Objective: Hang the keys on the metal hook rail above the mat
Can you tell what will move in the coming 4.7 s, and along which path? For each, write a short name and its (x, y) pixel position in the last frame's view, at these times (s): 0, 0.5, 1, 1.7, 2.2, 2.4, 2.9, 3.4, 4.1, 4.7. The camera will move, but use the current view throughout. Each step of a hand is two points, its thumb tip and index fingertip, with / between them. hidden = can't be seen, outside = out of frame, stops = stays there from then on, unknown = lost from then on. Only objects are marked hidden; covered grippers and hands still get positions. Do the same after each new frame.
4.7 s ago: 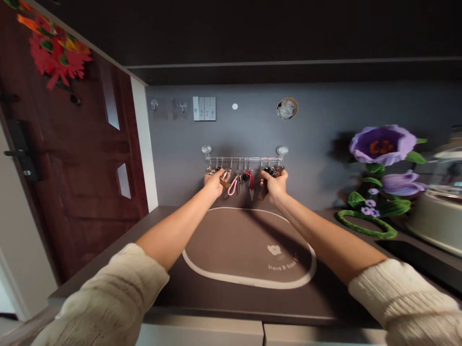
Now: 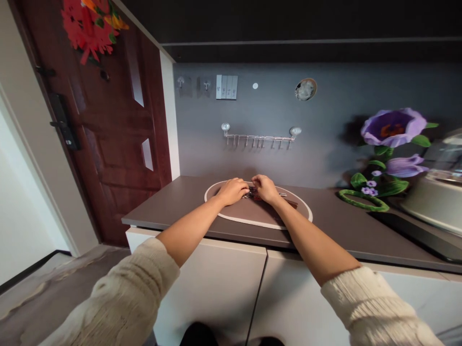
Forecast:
keys with wooden pendant: (249, 192) (250, 192) (247, 188) (244, 185) (246, 184) (246, 182) (245, 181) (242, 179) (225, 159) (222, 154)
left hand: (248, 190)/(248, 192) (247, 191)/(246, 195) (244, 183)/(243, 186) (241, 175)/(240, 177) (242, 175)/(241, 176) (243, 174)/(242, 178) (241, 172)/(242, 178) (239, 170)/(240, 175) (216, 165)/(219, 168) (220, 167)/(221, 172)
right hand: (255, 181)/(251, 182) (253, 186)/(249, 185) (253, 186)/(249, 186) (246, 180)/(245, 181) (248, 175)/(248, 177) (250, 173)/(251, 176) (248, 175)/(248, 178) (246, 170)/(247, 173) (235, 150)/(235, 150) (230, 146)/(229, 146)

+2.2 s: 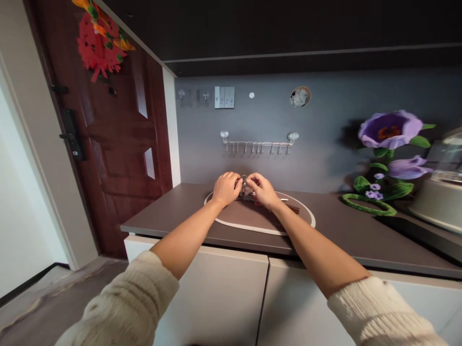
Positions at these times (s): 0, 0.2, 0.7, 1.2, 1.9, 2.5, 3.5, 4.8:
keys with wooden pendant: (245, 188) (245, 187) (243, 186) (241, 185) (225, 165) (222, 160) (223, 165) (223, 165)
left hand: (241, 180)/(240, 181) (241, 179)/(241, 183) (240, 178)/(241, 183) (238, 176)/(240, 181) (215, 171)/(218, 174) (219, 173)/(220, 178) (220, 176)/(222, 180) (236, 194)/(238, 196)
right hand: (247, 180)/(248, 182) (249, 178)/(250, 181) (247, 179)/(248, 183) (244, 175)/(246, 179) (233, 156)/(233, 156) (229, 153)/(228, 152) (235, 162)/(234, 162) (248, 195)/(244, 195)

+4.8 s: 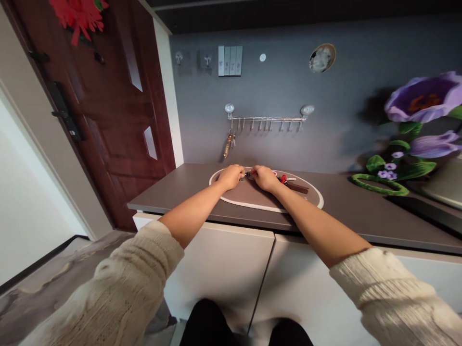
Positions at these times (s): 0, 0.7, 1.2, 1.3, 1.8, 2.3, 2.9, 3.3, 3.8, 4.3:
small ring of silver keys: (248, 174) (246, 173) (246, 170) (245, 169) (246, 169) (246, 165) (242, 142) (240, 135) (238, 137) (239, 138)
left hand: (242, 174)/(244, 176) (243, 166)/(244, 169) (243, 163)/(244, 165) (243, 162)/(244, 165) (243, 164)/(244, 166) (239, 161)/(240, 165) (233, 161)/(233, 166) stops
right hand: (255, 175)/(250, 175) (251, 172)/(248, 172) (249, 167)/(247, 170) (249, 167)/(248, 169) (250, 165)/(250, 169) (251, 160)/(250, 163) (247, 137)/(245, 140) (245, 127)/(241, 129) (243, 128)/(240, 131) (245, 133)/(243, 134)

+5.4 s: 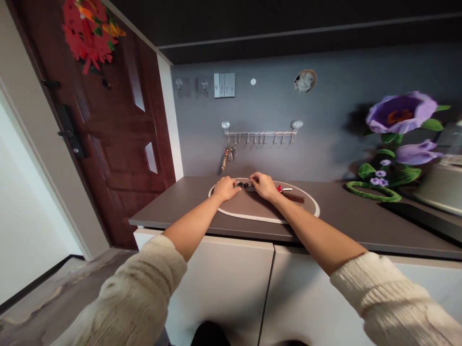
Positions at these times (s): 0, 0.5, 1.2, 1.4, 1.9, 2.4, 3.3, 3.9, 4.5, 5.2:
bunch of metal keys: (240, 185) (239, 185) (237, 185) (237, 184) (236, 180) (237, 178) (244, 177) (245, 185) (243, 182) (242, 160)
left hand: (240, 189)/(237, 187) (237, 186)/(234, 188) (233, 178)/(230, 181) (232, 175)/(229, 179) (229, 171)/(229, 174) (231, 168)/(232, 173) (234, 175)/(234, 181) (242, 176)/(242, 179) (241, 174)/(242, 178) (234, 175)/(236, 178)
right hand: (252, 180)/(248, 180) (249, 183)/(246, 184) (250, 183)/(247, 183) (250, 183)/(247, 183) (247, 185)/(245, 184) (241, 184)/(245, 184) (250, 172)/(250, 174) (245, 175)/(247, 177) (244, 177)/(247, 179) (245, 155)/(248, 158)

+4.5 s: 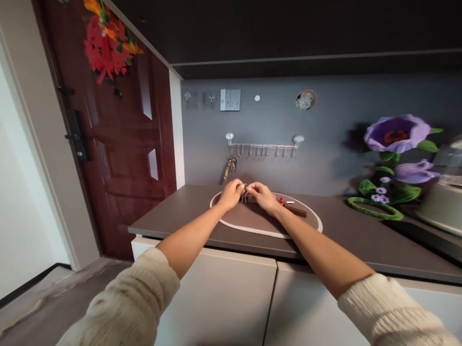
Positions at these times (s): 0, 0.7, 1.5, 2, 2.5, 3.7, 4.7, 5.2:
bunch of metal keys: (245, 193) (245, 172) (240, 160) stops
left hand: (242, 185)/(243, 189) (236, 186)/(238, 189) (236, 187)/(237, 190) (235, 186)/(237, 190) (235, 186)/(236, 190) (239, 196)/(238, 198) (241, 187)/(241, 194) (242, 187)/(242, 194)
right hand: (246, 188)/(248, 190) (248, 166)/(250, 170) (245, 153)/(244, 154) (244, 155)/(244, 159) unknown

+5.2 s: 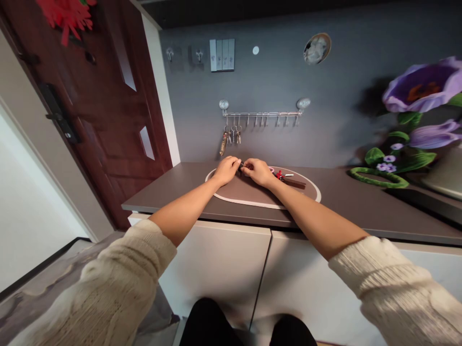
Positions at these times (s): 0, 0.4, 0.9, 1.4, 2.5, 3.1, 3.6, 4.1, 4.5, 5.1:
black-headed keys: (242, 166) (241, 166) (241, 167) (243, 168) (244, 165) (246, 144) (248, 129) (247, 130) stops
right hand: (242, 169)/(242, 169) (244, 165)/(243, 166) (246, 162)/(243, 164) (246, 160)/(244, 165) (247, 160)/(249, 163) (250, 141)/(251, 143) (253, 127)/(252, 127) (252, 126)/(251, 126) (252, 130)/(252, 130) (255, 135)/(254, 133)

